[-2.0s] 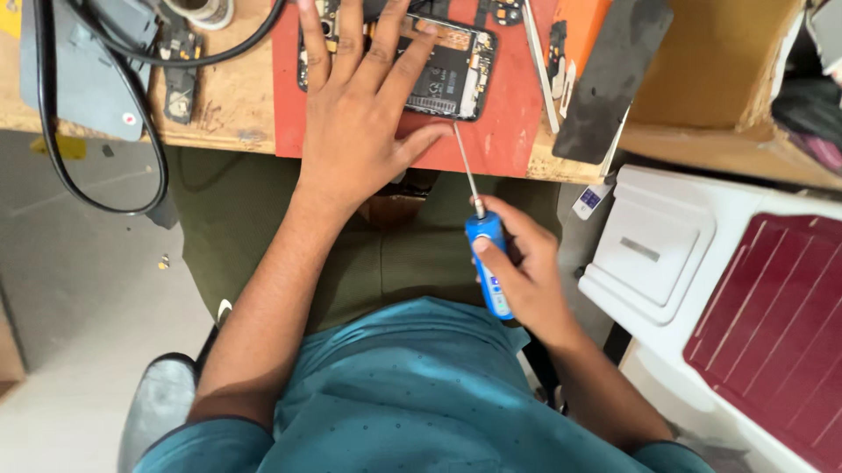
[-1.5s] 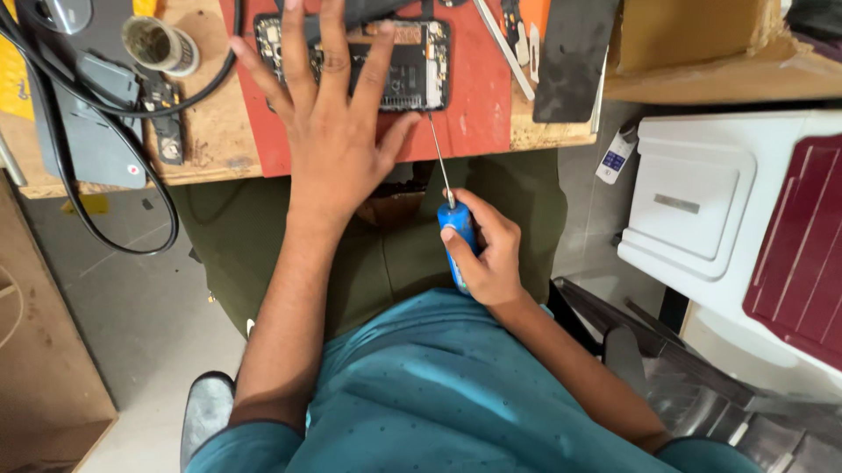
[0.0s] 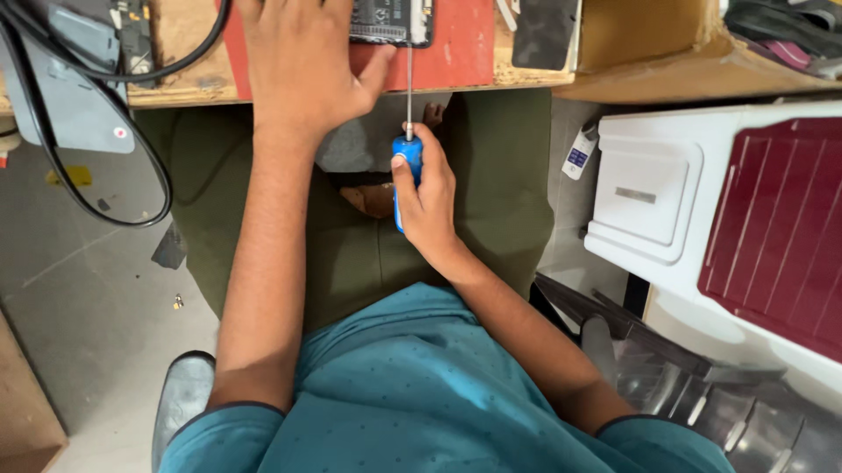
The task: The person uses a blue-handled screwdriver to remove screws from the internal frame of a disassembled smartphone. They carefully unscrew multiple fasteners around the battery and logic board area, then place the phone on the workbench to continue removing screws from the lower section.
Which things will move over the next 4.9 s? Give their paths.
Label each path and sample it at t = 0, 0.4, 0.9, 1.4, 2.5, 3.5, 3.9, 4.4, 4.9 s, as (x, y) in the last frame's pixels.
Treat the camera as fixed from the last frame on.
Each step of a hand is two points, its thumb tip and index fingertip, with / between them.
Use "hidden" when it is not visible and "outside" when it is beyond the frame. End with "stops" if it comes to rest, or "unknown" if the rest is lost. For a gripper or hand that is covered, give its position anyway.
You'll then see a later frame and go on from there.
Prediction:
blue-handled screwdriver: (408, 164) (404, 178) (405, 179) (402, 179) (405, 182) (404, 180) stops
disassembled black smartphone: (353, 11) (343, 21) stops
left hand: (367, 57)/(339, 1) (367, 59)/(332, 14) (362, 62)/(333, 13) (384, 87)/(337, 20) (385, 88)/(334, 23) unknown
right hand: (398, 157)/(411, 125) (393, 163)/(401, 133) (396, 169)/(403, 138) (394, 171)/(399, 140) (396, 175)/(401, 142) (394, 172)/(401, 139) stops

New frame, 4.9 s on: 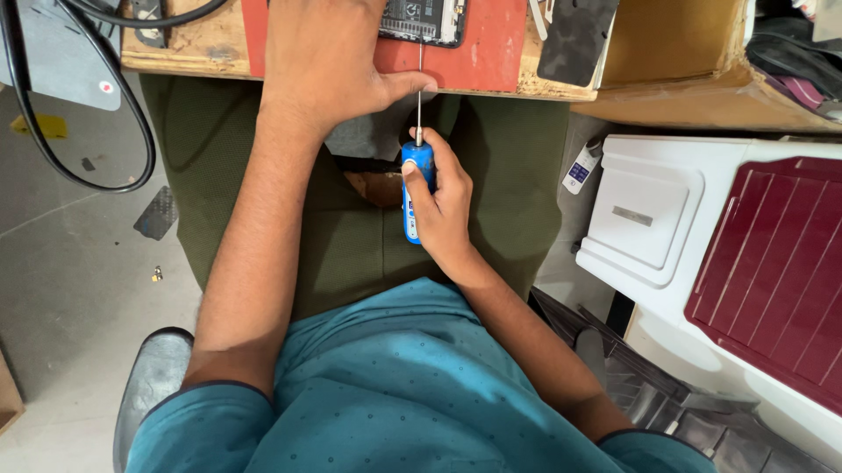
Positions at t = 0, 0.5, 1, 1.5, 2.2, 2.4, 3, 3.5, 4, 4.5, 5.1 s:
blue-handled screwdriver: (417, 172) (411, 176) (420, 178) (421, 187) (422, 184) (423, 186) (430, 190) (429, 194) (447, 198) (454, 197) (484, 200)
disassembled black smartphone: (383, 12) (382, 11) outside outside stops
left hand: (421, 84)/(372, 4) (419, 84)/(373, 2) (416, 77)/outside (399, 63)/outside (412, 92)/outside (410, 88)/outside (410, 78)/outside (407, 75)/outside (406, 75)/outside (404, 77)/outside (418, 70)/(414, 69)
right hand: (407, 163)/(417, 132) (403, 171)/(411, 136) (410, 165)/(423, 135) (414, 180)/(427, 148) (414, 178)/(427, 148) (416, 177)/(429, 147) (423, 177)/(429, 150) (422, 183)/(423, 155) (441, 186)/(437, 158) (450, 186)/(444, 158) (484, 187)/(480, 157)

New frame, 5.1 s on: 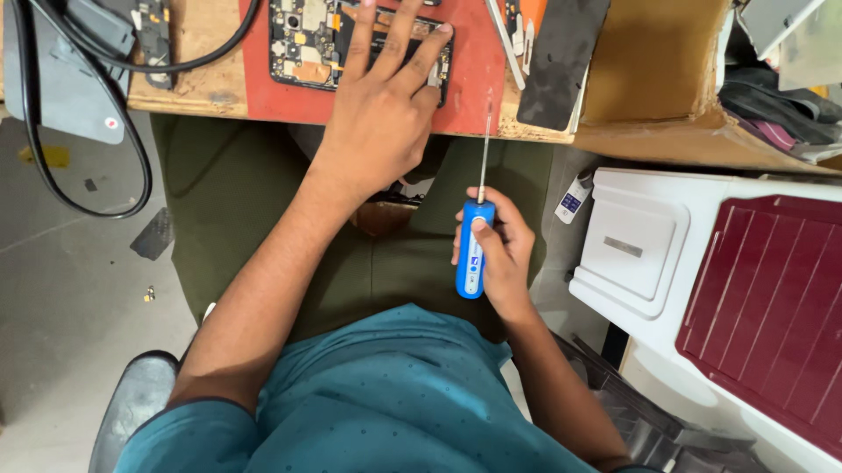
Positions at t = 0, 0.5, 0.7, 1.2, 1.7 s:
blue-handled screwdriver: (476, 230) (470, 226) (464, 224) (463, 219) (459, 225)
disassembled black smartphone: (360, 51) (357, 52) (351, 55) (355, 52) (349, 66)
left hand: (414, 112)/(410, 112) (424, 101)/(417, 99) (424, 101)/(423, 90) (421, 114)/(419, 97) (407, 124)/(416, 112)
right hand: (476, 218)/(472, 190) (463, 215)/(459, 188) (459, 213)/(455, 186) (458, 208)/(454, 183) (455, 215)/(450, 187)

